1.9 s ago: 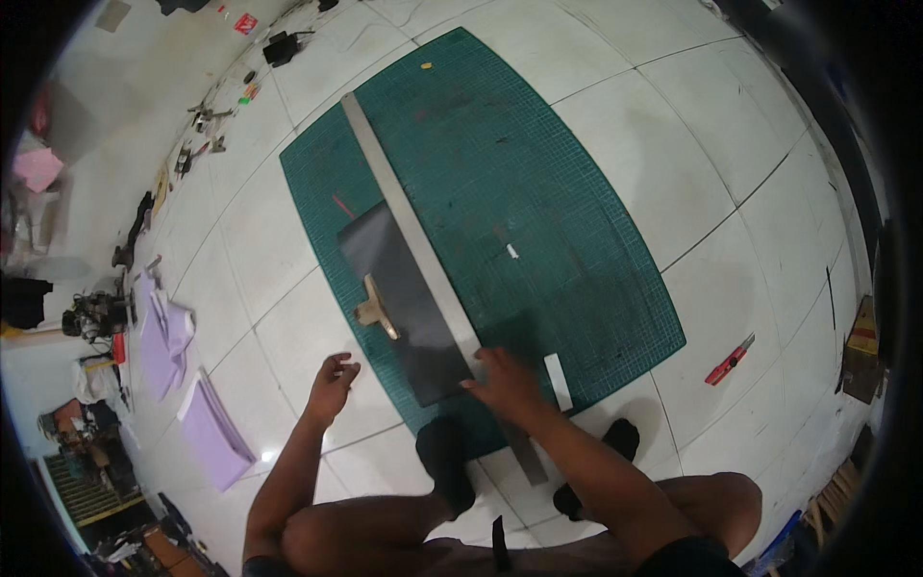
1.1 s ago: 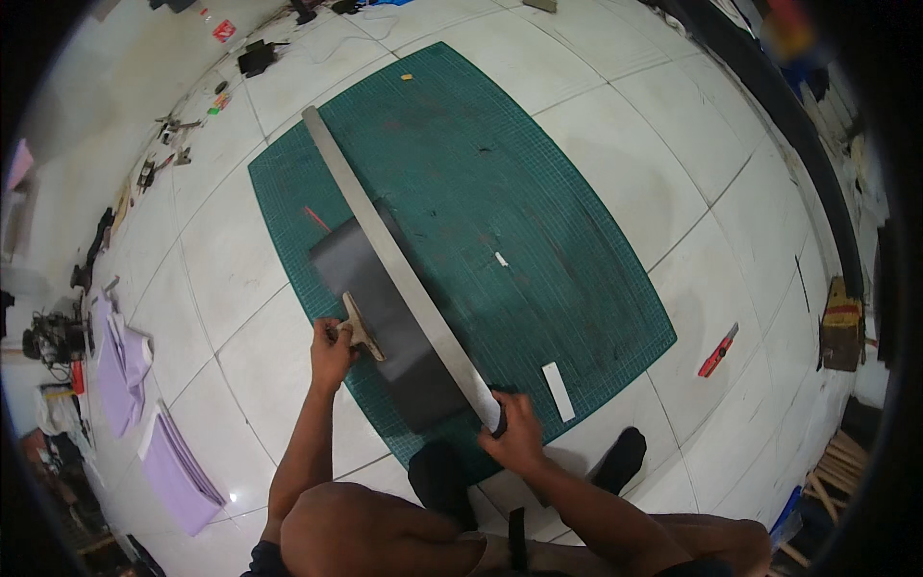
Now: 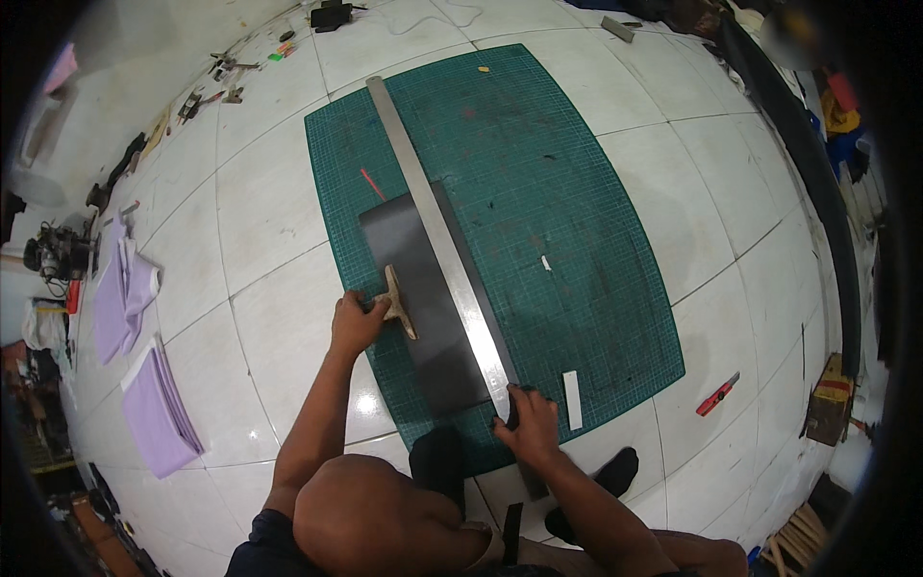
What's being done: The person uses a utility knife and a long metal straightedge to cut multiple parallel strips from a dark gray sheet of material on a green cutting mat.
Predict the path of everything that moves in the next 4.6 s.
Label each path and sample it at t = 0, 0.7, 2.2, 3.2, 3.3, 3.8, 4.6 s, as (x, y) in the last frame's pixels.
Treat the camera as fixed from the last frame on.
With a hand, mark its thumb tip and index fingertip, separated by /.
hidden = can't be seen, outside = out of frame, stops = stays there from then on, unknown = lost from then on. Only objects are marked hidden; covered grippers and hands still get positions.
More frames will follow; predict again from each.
long metal straightedge: (451, 267) (458, 272) (450, 272) (450, 272) (450, 272) (447, 249) (464, 293)
large metal bulldog clip: (394, 303) (395, 306) (322, 297) stops
red utility knife: (717, 395) (717, 395) (707, 378) (632, 337) stops
small white rectangular template: (573, 400) (573, 400) (573, 400) (466, 226) (460, 221) (451, 218) (499, 341)
left hand: (383, 303)/(365, 303) (375, 305)/(376, 310) (431, 275)/(414, 212) (434, 233)/(425, 207) (433, 234)/(424, 207) (434, 238)/(424, 211) (439, 253)/(421, 204)
right hand: (499, 423)/(512, 386) (502, 426)/(515, 390) (696, 379)/(706, 381) (471, 216)/(479, 212) (462, 211)/(470, 208) (445, 207)/(456, 211) (496, 334)/(505, 329)

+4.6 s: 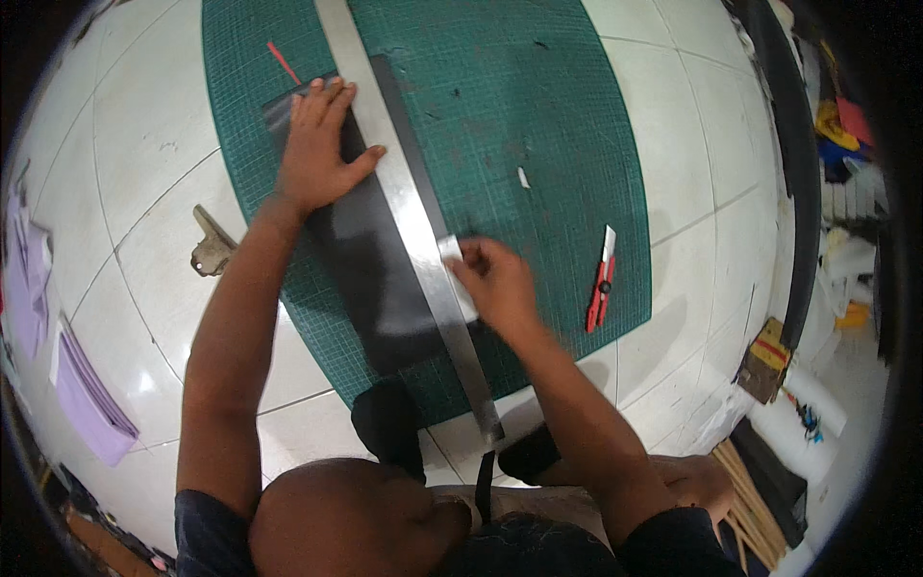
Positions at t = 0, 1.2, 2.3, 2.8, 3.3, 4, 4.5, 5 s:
long metal straightedge: (405, 205) (407, 229) (395, 192) stops
red utility knife: (601, 281) (601, 281) (603, 277) (532, 289) (560, 302) (560, 302) (560, 300) (525, 176)
small white rectangular template: (457, 278) (474, 342) (482, 346) (482, 346) (486, 347) (493, 356) (524, 376) (524, 376)
left hand: (372, 151)/(349, 84) (350, 191)/(346, 80) (369, 200)/(342, 98) (386, 225)/(347, 105) (379, 224)/(348, 100) (378, 224)/(348, 100) (381, 227)/(350, 102) (385, 231)/(353, 107)
right hand: (448, 261)/(458, 252) (464, 327)/(475, 319) (575, 283)/(587, 283) (518, 305)/(532, 308) (472, 339)/(490, 320) (460, 343)/(473, 330) (536, 322)/(562, 313) (509, 195)/(506, 188)

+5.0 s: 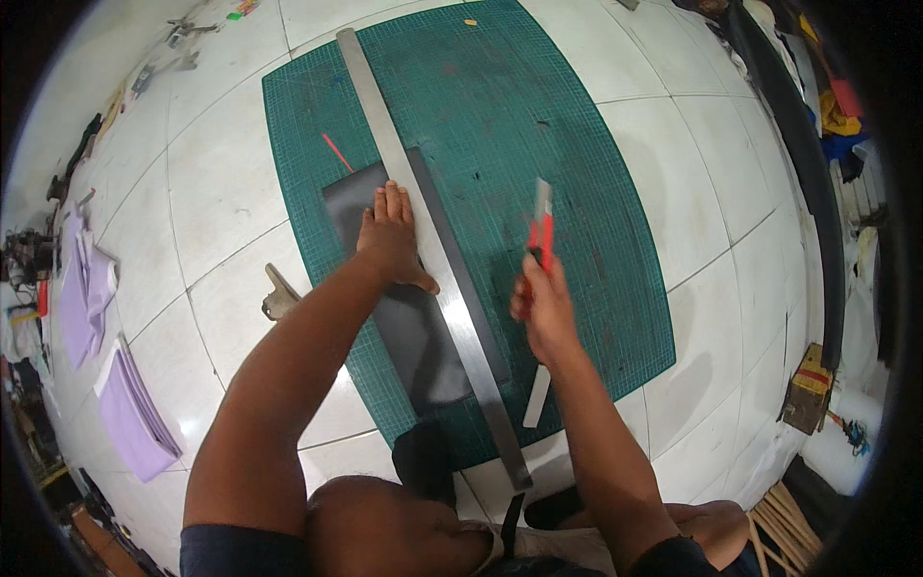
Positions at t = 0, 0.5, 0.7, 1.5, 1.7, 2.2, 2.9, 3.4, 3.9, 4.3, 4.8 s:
red utility knife: (541, 241) (424, 170) (420, 171) (499, 374) (525, 428) (484, 234) (427, 172) (508, 400) (505, 285) (423, 156) (433, 199)
right hand: (528, 258)/(528, 253) (424, 199)/(441, 188) (413, 193)/(431, 185) (502, 407)/(511, 392) (530, 452)/(538, 437) (482, 273)/(496, 256) (427, 207)/(441, 191) (514, 427)/(524, 415) (506, 327)/(519, 309) (417, 189)/(438, 175) (437, 229)/(452, 215)

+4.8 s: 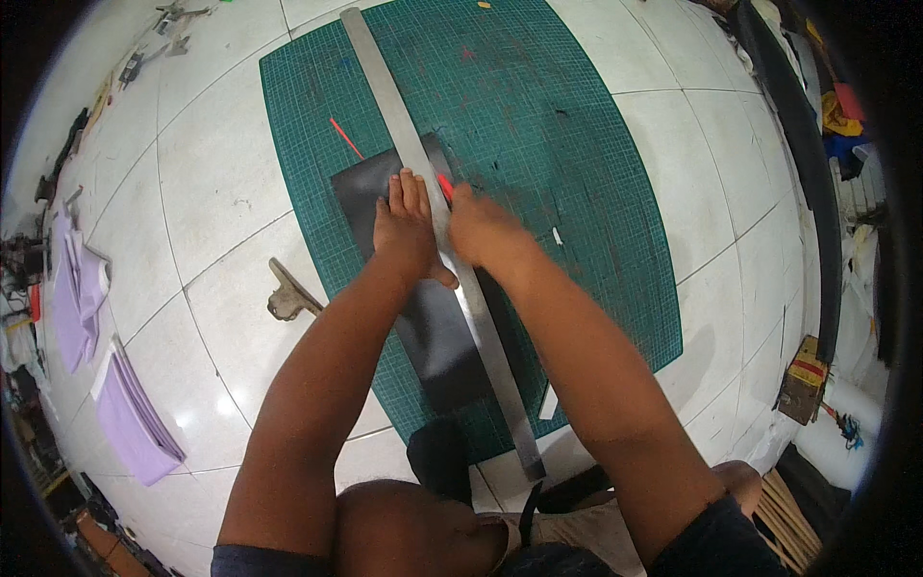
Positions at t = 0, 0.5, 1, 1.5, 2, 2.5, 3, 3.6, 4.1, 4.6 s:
long metal straightedge: (448, 245) (448, 245) (448, 245) (448, 245) (441, 232) (429, 231) (428, 239) (428, 239) (431, 228) (428, 228)
red utility knife: (447, 189) (535, 416) (576, 407) (544, 423) (505, 394) (502, 409) (579, 362) (543, 215) (453, 136) (453, 137)
small white rectangular template: (549, 402) (549, 402) (549, 402) (549, 402) (549, 402) (549, 402) (556, 391) (509, 269) (431, 178) (429, 177)
narrow dark gray strip: hidden (479, 260) (467, 261) (473, 249) (476, 240) stops
left hand: (445, 285)/(416, 179) (444, 288)/(413, 176) (426, 152)/(409, 129) (432, 130)/(418, 106) (408, 191)/(384, 158) (416, 194)/(385, 161) (411, 193)/(395, 162) (413, 195)/(398, 164) (414, 201)/(399, 168) (412, 203)/(398, 170)
right hand: (453, 221)/(466, 206) (542, 443)/(550, 429) (564, 430)/(578, 421) (529, 443)/(544, 430) (491, 417)/(516, 395) (490, 422)/(509, 401) (556, 374)/(579, 371) (507, 243)/(534, 229) (422, 170)/(452, 157) (421, 169)/(449, 160)

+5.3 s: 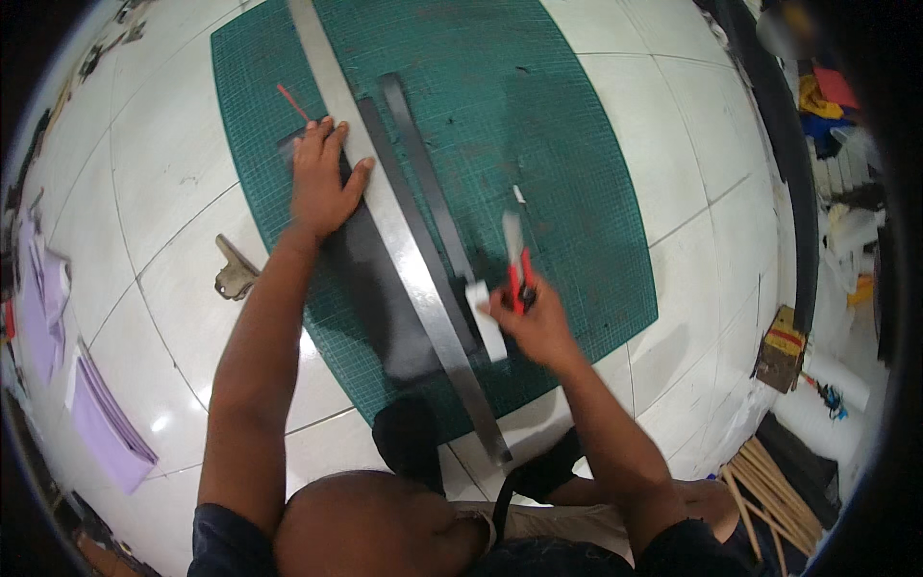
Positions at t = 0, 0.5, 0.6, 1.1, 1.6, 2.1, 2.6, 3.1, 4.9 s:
red utility knife: (519, 274) (497, 339) (497, 340) (497, 341) (516, 344) (518, 265) (378, 133) (369, 123) (369, 120)
small white rectangular template: (486, 322) (482, 377) (482, 378) (483, 376) (503, 379) (520, 382) stops
left hand: (366, 162)/(342, 122) (360, 217)/(335, 121) (360, 217)/(337, 121) (370, 221)/(338, 121) (376, 223)/(349, 142) (385, 253)/(350, 145) (386, 255)/(357, 148) stops
right hand: (483, 305)/(502, 291) (475, 361)/(493, 353) (475, 362)/(492, 353) (473, 362)/(491, 355) (496, 361)/(513, 348) (501, 294)/(515, 275) (379, 171)/(398, 154) (366, 153)/(385, 144) (373, 151)/(388, 138)

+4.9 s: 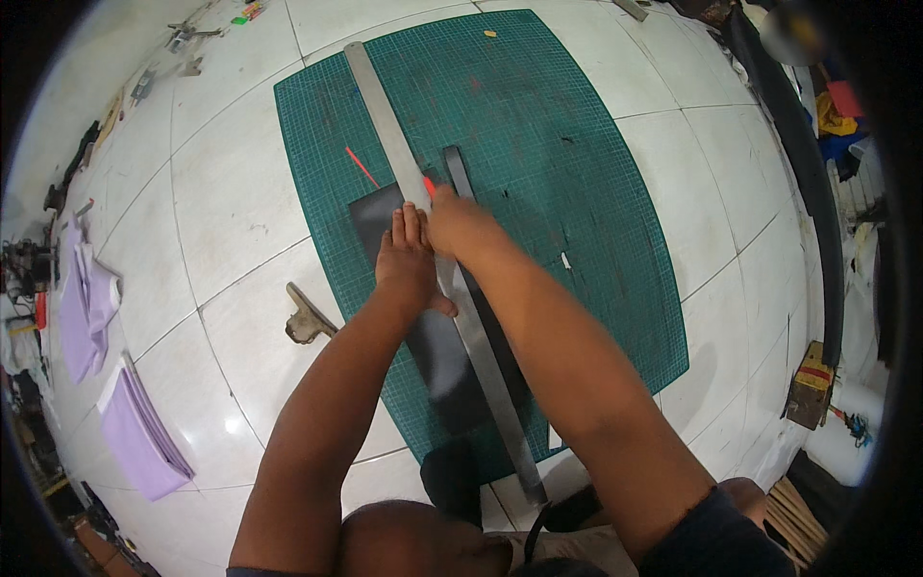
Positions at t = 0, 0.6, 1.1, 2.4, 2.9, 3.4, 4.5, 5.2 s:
long metal straightedge: (448, 274) (448, 274) (448, 274) (448, 274) (448, 274) (444, 278) (425, 263) (436, 290)
red utility knife: (430, 188) (535, 435) (451, 203) (542, 443) (559, 432) (534, 434) (519, 431) (550, 406)
small white rectangular template: (554, 436) (554, 436) (554, 436) (554, 436) (554, 436) (554, 436) (554, 436) (523, 431)
left hand: (445, 315)/(421, 213) (442, 312)/(415, 205) (447, 315)/(418, 213) (443, 311)/(413, 206) (427, 181)/(409, 160) (413, 187)/(395, 159) (418, 234)/(396, 204) (437, 243)/(396, 199)
right hand: (434, 218)/(447, 205) (545, 464)/(553, 450) (455, 240)/(469, 223) (548, 469)/(559, 456) (556, 456)/(568, 444) (515, 459)/(536, 443) (507, 442)/(530, 426) (519, 418)/(540, 408)

